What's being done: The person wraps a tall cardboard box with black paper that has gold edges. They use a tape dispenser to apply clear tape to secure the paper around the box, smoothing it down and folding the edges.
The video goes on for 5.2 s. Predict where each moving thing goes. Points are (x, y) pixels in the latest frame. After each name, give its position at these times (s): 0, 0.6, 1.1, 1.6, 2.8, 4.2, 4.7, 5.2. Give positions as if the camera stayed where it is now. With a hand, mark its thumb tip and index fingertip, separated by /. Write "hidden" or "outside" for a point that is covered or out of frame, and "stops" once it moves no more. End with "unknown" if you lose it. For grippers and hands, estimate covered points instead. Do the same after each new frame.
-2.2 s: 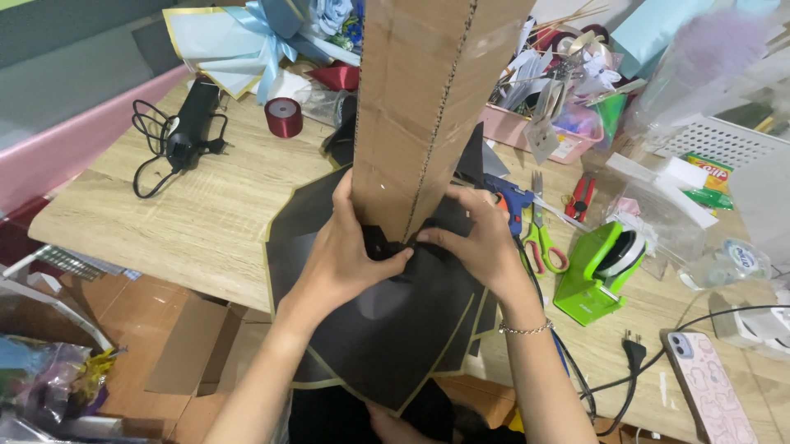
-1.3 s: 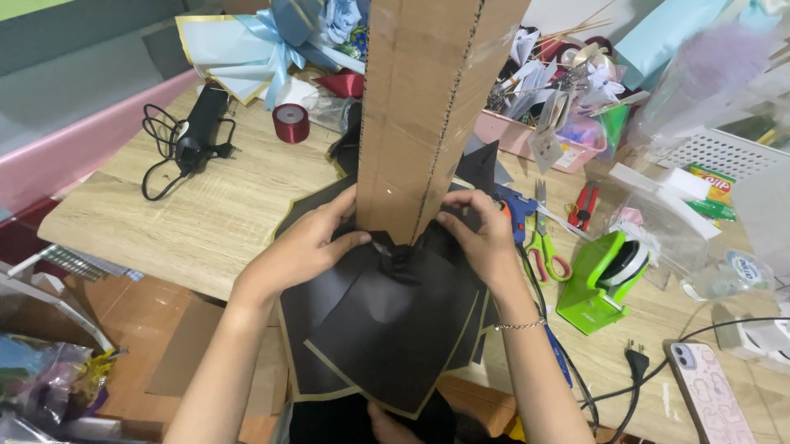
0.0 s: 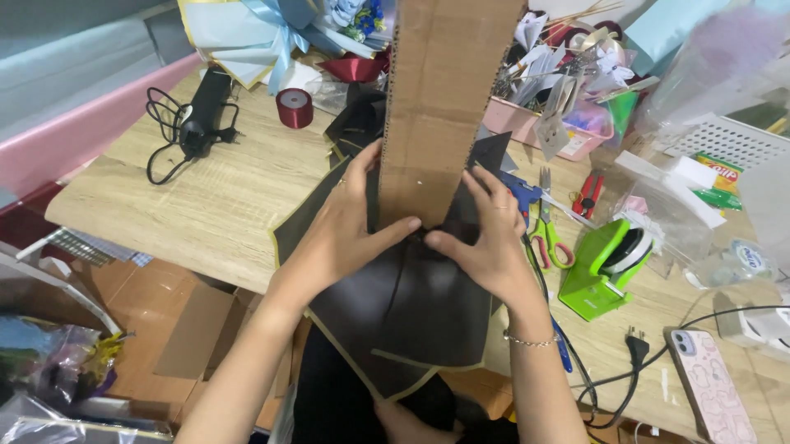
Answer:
tall cardboard box: (442, 105) (423, 118) (410, 111) (405, 105) (405, 105) (405, 105) (405, 105) (409, 111)
black gold-edged wrapping paper: (395, 302) (466, 330) (436, 308) (410, 294) (420, 292) (404, 289) stops
left hand: (419, 225)/(380, 142) (487, 211)/(383, 146) (450, 197)/(357, 150) (400, 275)/(357, 219) (410, 287)/(417, 268) (252, 247)/(229, 229) (270, 244)/(234, 223) (424, 245)/(363, 140)
right hand: (422, 240)/(463, 177) (482, 379)/(449, 379) (474, 361)/(487, 392) (472, 378)/(439, 387) (480, 231)/(475, 231) (527, 309)/(523, 284) (520, 307)/(510, 299) (511, 303)/(508, 292)

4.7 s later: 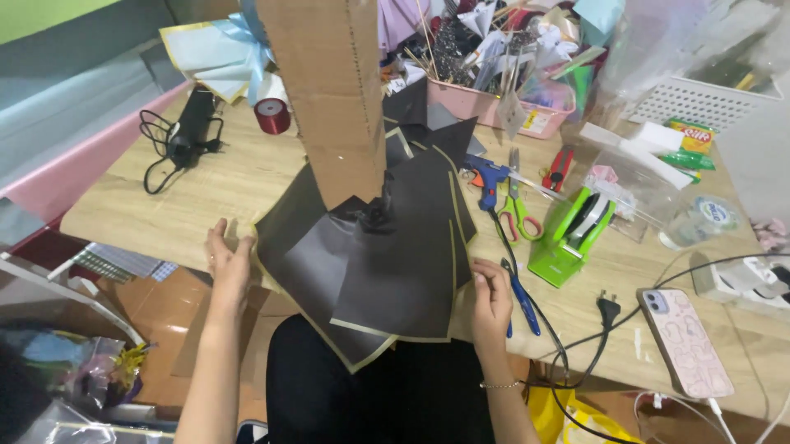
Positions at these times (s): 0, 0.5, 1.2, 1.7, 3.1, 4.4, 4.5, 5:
strip of clear tape: hidden hidden hidden hidden hidden (553, 273) (545, 287) (517, 321)
left hand: (252, 237)/(221, 223) (368, 217)/(307, 131) (363, 226)/(322, 147) (315, 234)/(316, 202) (514, 240)/(520, 227) (544, 228)/(559, 264) (551, 228)/(566, 260) (572, 250)/(556, 263)
right hand: (482, 274)/(472, 268) (475, 273)/(471, 263) (473, 275)/(467, 264) (506, 278)/(505, 262) (586, 219)/(622, 196) (556, 302)/(609, 280) (534, 332)/(591, 305) (477, 391)/(521, 365)

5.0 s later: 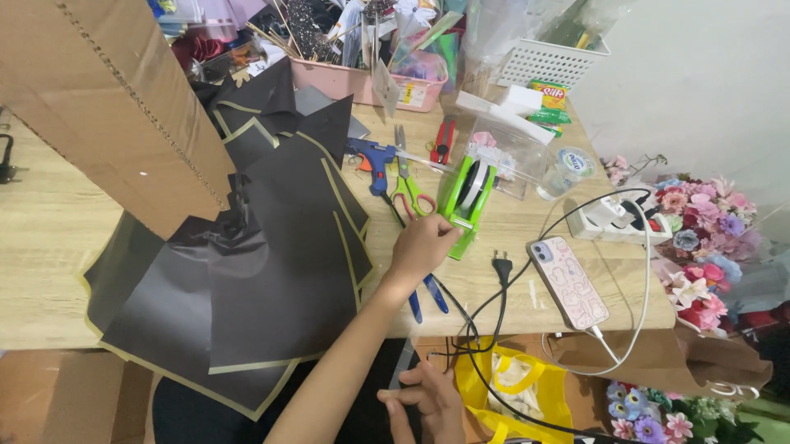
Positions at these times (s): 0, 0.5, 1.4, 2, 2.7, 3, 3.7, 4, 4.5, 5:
strip of clear tape: (420, 314) (413, 322) (228, 283) (207, 264) (277, 305) (238, 307) (230, 242) (231, 235) (237, 228) (240, 230)
left hand: (461, 228)/(449, 243) (445, 230)/(439, 243) (81, 267)/(81, 260) (59, 270)/(58, 253) (227, 378)/(240, 342) (118, 367)/(130, 361) (137, 248)/(143, 235) (140, 240)/(149, 222) (152, 225)/(159, 210) (93, 199)/(54, 167)
right hand: (391, 402)/(428, 363) (392, 404)/(428, 362) (344, 301)/(344, 284) (342, 264)/(340, 262) (331, 257)/(347, 265) (330, 254)/(340, 262) (308, 248)/(318, 247) (308, 246)/(318, 246) (311, 241)/(322, 242) (313, 240)/(324, 240)

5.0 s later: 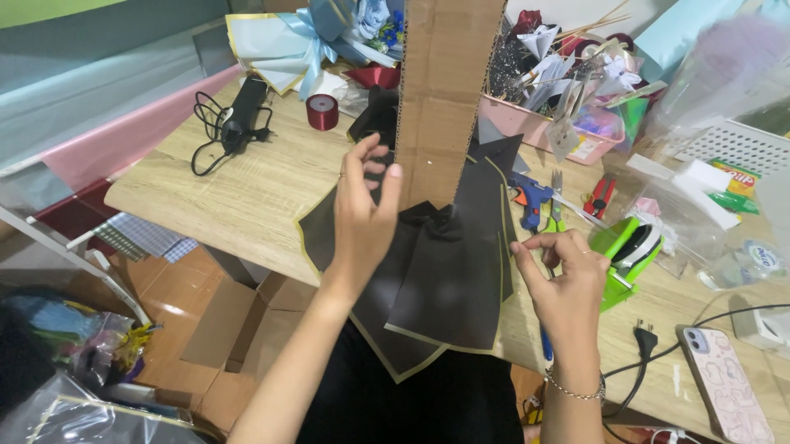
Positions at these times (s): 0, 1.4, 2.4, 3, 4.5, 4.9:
tall cardboard box: (444, 99) (464, 94) (490, 108) stops
black gold-edged wrapping paper: (422, 274) (425, 292) (431, 299) (428, 296) stops
strip of clear tape: (457, 222) (477, 231) (470, 233) (460, 232) (450, 232) (451, 231)
left hand: (395, 171)/(377, 143) (466, 180)/(399, 94) (468, 197)/(417, 99) (468, 198)/(418, 99) (476, 202)/(410, 99) (476, 207)/(412, 99)
right hand: (515, 248)/(526, 251) (512, 248)/(510, 247) (502, 230)/(507, 225) (491, 221)/(499, 213) (463, 237)/(460, 231) (466, 229)/(484, 212)

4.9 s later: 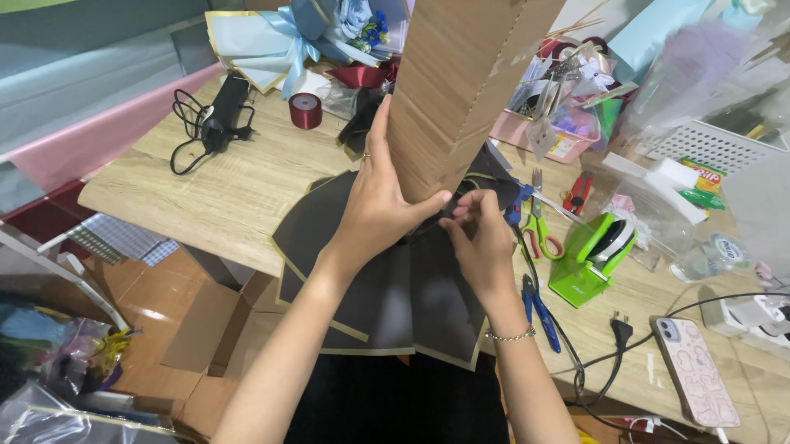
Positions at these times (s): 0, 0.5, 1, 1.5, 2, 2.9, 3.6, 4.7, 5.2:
tall cardboard box: (462, 99) (457, 104) (460, 105) (465, 106) (468, 109) (474, 108) (488, 101) stops
black gold-edged wrapping paper: (405, 290) (398, 290) (401, 290) (401, 287) (401, 287) (400, 287) (398, 285) (395, 282) (380, 275)
left hand: (451, 200)/(387, 94) (442, 200)/(388, 85) (442, 200)/(388, 86) (442, 201)/(392, 88) (448, 202)/(398, 89) (450, 204)/(401, 91) (456, 210)/(410, 95) (410, 222)/(386, 179) (332, 224)/(332, 207)
right hand: (445, 224)/(461, 207) (434, 226)/(448, 217) (447, 227)/(450, 215) (447, 220)/(448, 216) (449, 228)/(447, 223) (453, 221)/(453, 217) (457, 215)/(458, 210) (413, 226)/(455, 174) (412, 227)/(455, 175)

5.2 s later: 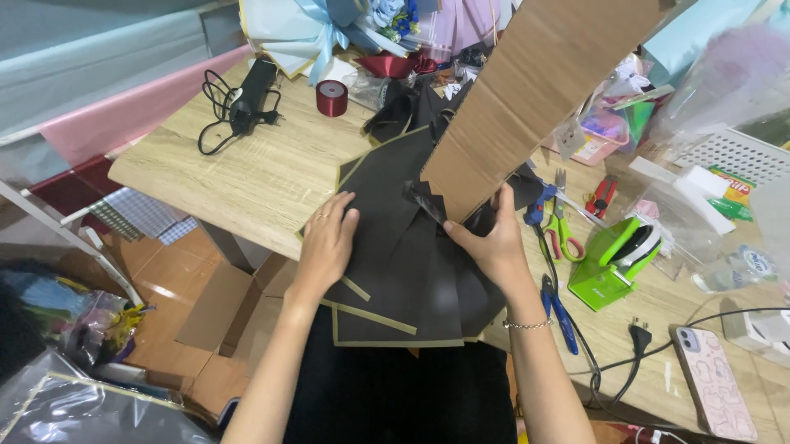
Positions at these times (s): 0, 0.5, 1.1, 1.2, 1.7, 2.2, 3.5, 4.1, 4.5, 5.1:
tall cardboard box: (531, 99) (548, 101) (521, 107) (513, 106) (515, 120) (515, 120) (515, 120) (294, 68) (279, 92) (395, 104)
black gold-edged wrapping paper: (401, 265) (402, 263) (403, 267) (421, 267) (435, 265) (426, 267) (473, 276) (375, 228) (358, 230) (414, 251)
small black gold-edged paper sheet: hidden hidden hidden hidden hidden hidden hidden (470, 261) (463, 257) (514, 276)
left hand: (356, 211)/(356, 195) (296, 226)/(301, 220) (337, 220)/(340, 196) (414, 251)/(407, 208) (451, 271)/(427, 209) (429, 304)/(409, 244) (478, 237)/(426, 150) (280, 86)/(254, 38) (264, 98)/(245, 56) (418, 140)/(329, 62)
right hand: (437, 219)/(483, 169) (441, 220)/(483, 170) (433, 218)/(484, 168) (437, 215)/(494, 166) (426, 325)/(432, 298) (539, 269)/(532, 252) (484, 286)/(495, 260) (478, 275)/(502, 251) (460, 313)/(463, 280) (527, 324)/(504, 297)

